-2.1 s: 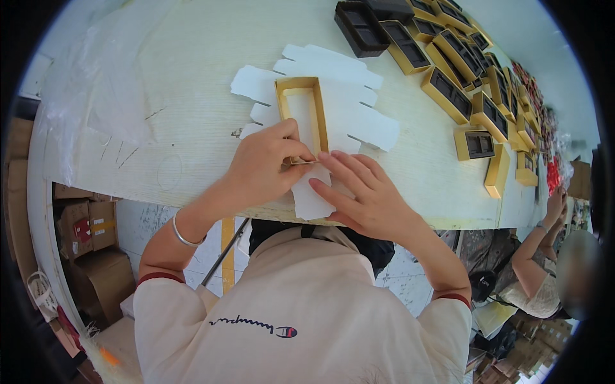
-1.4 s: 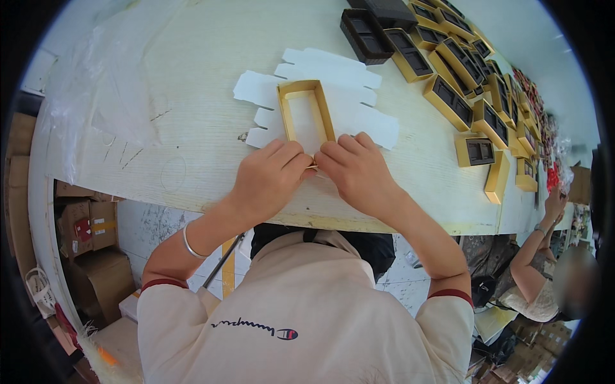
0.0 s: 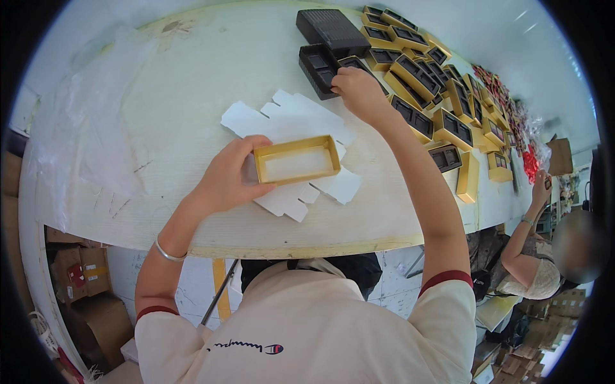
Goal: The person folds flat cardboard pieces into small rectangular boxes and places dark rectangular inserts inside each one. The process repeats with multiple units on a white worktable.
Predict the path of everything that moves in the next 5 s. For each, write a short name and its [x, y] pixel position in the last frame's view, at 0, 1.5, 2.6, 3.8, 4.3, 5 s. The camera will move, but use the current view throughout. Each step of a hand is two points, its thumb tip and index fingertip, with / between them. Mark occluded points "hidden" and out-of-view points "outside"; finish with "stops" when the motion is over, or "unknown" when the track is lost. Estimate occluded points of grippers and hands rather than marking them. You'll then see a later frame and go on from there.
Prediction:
gold cardboard box: [297, 160] [294, 178] [405, 118] [437, 107] stops
dark plastic insert: [321, 70] [297, 175] [409, 112] [438, 100] stops
gold cardboard box: [288, 130] [288, 130] [281, 159] [284, 158] [286, 144] [284, 196]
left hand: [269, 187]/[266, 143] [306, 209]/[299, 144] [266, 213]/[258, 152] [270, 185]/[271, 171] [270, 155]/[268, 148] [287, 165]/[291, 156]
right hand: [335, 89]/[339, 88] [334, 189]/[320, 181] [422, 148]/[432, 117] [314, 192]/[306, 177] [298, 162]/[306, 162] [338, 226]/[330, 216]

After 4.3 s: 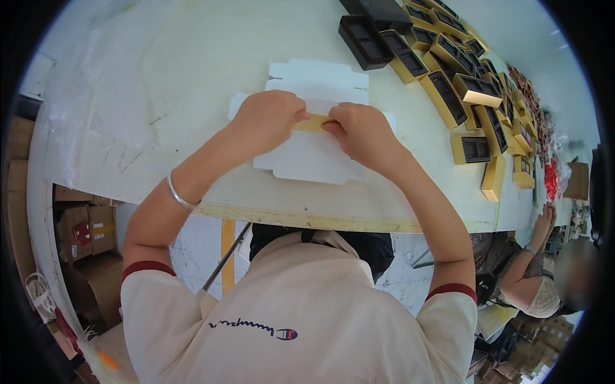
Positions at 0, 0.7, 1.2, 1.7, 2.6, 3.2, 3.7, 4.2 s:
gold cardboard box: [315, 108] [310, 160] [311, 125] [312, 122] [311, 133] [312, 127] stops
left hand: [298, 116]/[296, 109] [317, 126]/[320, 119] [302, 183]/[309, 156] [301, 156]/[307, 143] [290, 124]/[308, 106] [309, 180]/[317, 152] [309, 168]/[305, 164] [316, 151]/[311, 144]
right hand: [327, 127]/[335, 128] [364, 199]/[358, 186] [328, 140]/[336, 137] [333, 144]/[343, 130] [343, 158]/[333, 147] [327, 171]/[330, 156] [340, 210]/[317, 173] [324, 155]/[323, 145]

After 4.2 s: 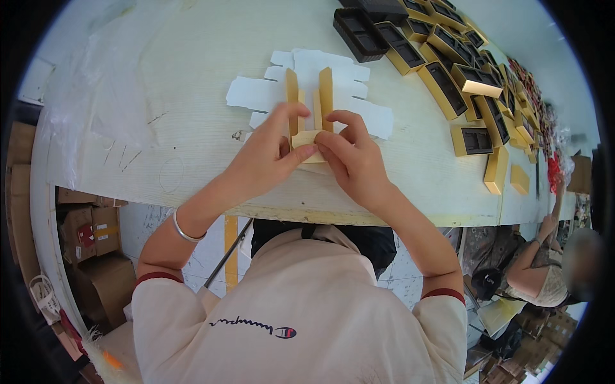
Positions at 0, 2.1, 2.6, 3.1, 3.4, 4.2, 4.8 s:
gold cardboard box: [309, 115] [298, 121] [301, 118] [295, 123] [304, 123] [310, 127] [310, 134]
dark plastic insert: [359, 34] [359, 34] [359, 34] [359, 34] [359, 32] [360, 115] [313, 129]
left hand: [313, 144]/[308, 138] [303, 164]/[299, 160] [305, 151]/[301, 134] [285, 166]/[306, 122] [272, 146]/[294, 90] [285, 154]/[290, 102] [293, 151]/[309, 92]
right hand: [322, 148]/[320, 138] [333, 204]/[318, 178] [314, 154]/[315, 141] [342, 160]/[328, 160] [382, 74]/[369, 55] [409, 121]/[399, 127] [360, 145]/[347, 117]

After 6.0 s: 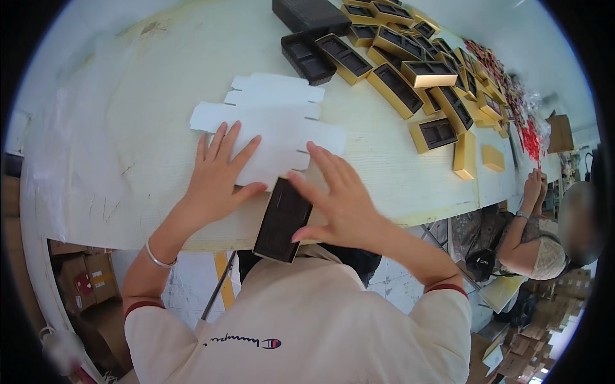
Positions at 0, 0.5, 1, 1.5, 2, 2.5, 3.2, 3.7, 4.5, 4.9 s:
gold cardboard box: [283, 221] [284, 256] [472, 57] hidden hidden hidden hidden hidden hidden hidden
dark plastic insert: [284, 219] [281, 254] [473, 54] hidden hidden hidden hidden hidden hidden hidden
gold cardboard box: [269, 130] [269, 130] [260, 144] [261, 145] [252, 130] [247, 97] [259, 151] [260, 145] [264, 146] [258, 148]
stack of flat white cardboard blanks: [269, 132] [265, 144] [257, 139] stops
left hand: [253, 184]/[253, 135] [264, 208]/[259, 159] [250, 198]/[247, 176] [260, 169]/[259, 155] [249, 159]/[249, 155] [253, 151]/[250, 122] [265, 167]/[257, 132] [266, 189]/[268, 169] [242, 137]/[242, 128] [251, 169]/[263, 152]
right hand: [299, 219]/[297, 169] [304, 234]/[285, 211] [482, 71]/[488, 56] [307, 161]/[299, 149] [288, 152]/[293, 150] [268, 195]/[264, 173] [287, 162]/[295, 154] [294, 160]/[298, 150] [292, 165]/[282, 156] [301, 167]/[290, 156]

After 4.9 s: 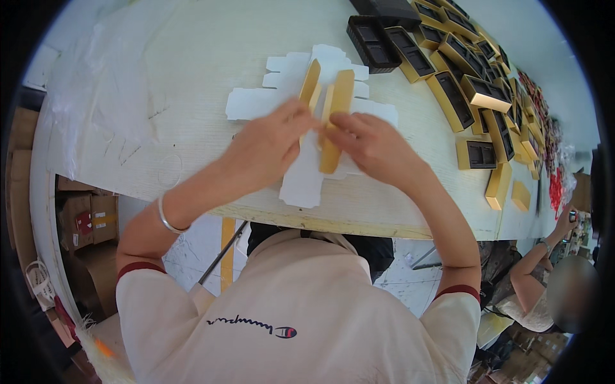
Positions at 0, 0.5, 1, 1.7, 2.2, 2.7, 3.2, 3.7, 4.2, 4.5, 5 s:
gold cardboard box: [317, 120] [316, 111] [313, 108] [311, 103] [314, 103] [309, 110] [309, 113] [306, 122] [306, 120] [306, 116] [312, 118]
left hand: [294, 141]/[312, 126] [309, 161]/[311, 138] [311, 147]/[304, 143] [310, 137]/[314, 115] [303, 148]/[304, 143] [299, 162]/[318, 134] [306, 160]/[301, 150] [303, 168]/[304, 164] [301, 158]/[306, 147] [305, 159]/[300, 149] [291, 165]/[315, 131]
right hand: [346, 151]/[339, 137] [319, 162]/[319, 138] [349, 162]/[338, 128] [323, 135]/[326, 118] [324, 157]/[313, 140] [332, 165]/[334, 154] [330, 154]/[336, 151] [329, 213]/[319, 177] [320, 165]/[326, 147] [319, 165]/[314, 156] [382, 81]/[381, 64]

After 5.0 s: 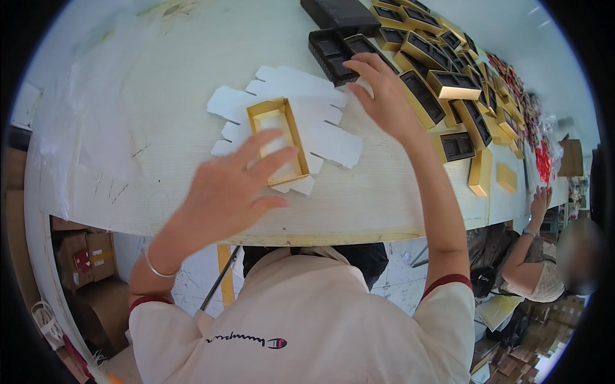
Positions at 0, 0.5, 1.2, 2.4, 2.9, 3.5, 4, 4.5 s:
gold cardboard box: [279, 141] [286, 136] [289, 142] [295, 149] [291, 147] [283, 135] [273, 134] [285, 138]
dark plastic insert: [332, 56] [346, 61] [359, 44] [294, 142] [293, 140] [284, 131] [275, 131] [281, 134]
left hand: [266, 188]/[283, 153] [249, 145]/[272, 103] [262, 175]/[266, 121] [280, 163]/[289, 111] [278, 150]/[295, 107] [293, 165]/[301, 114] [285, 164]/[292, 118] [257, 146]/[264, 102]
right hand: [343, 91]/[339, 74] [356, 80]/[358, 77] [377, 55]/[380, 53] [325, 168]/[309, 136] [331, 163]/[309, 140] [339, 154]/[306, 137] [312, 179]/[300, 139] [285, 177]/[291, 132]

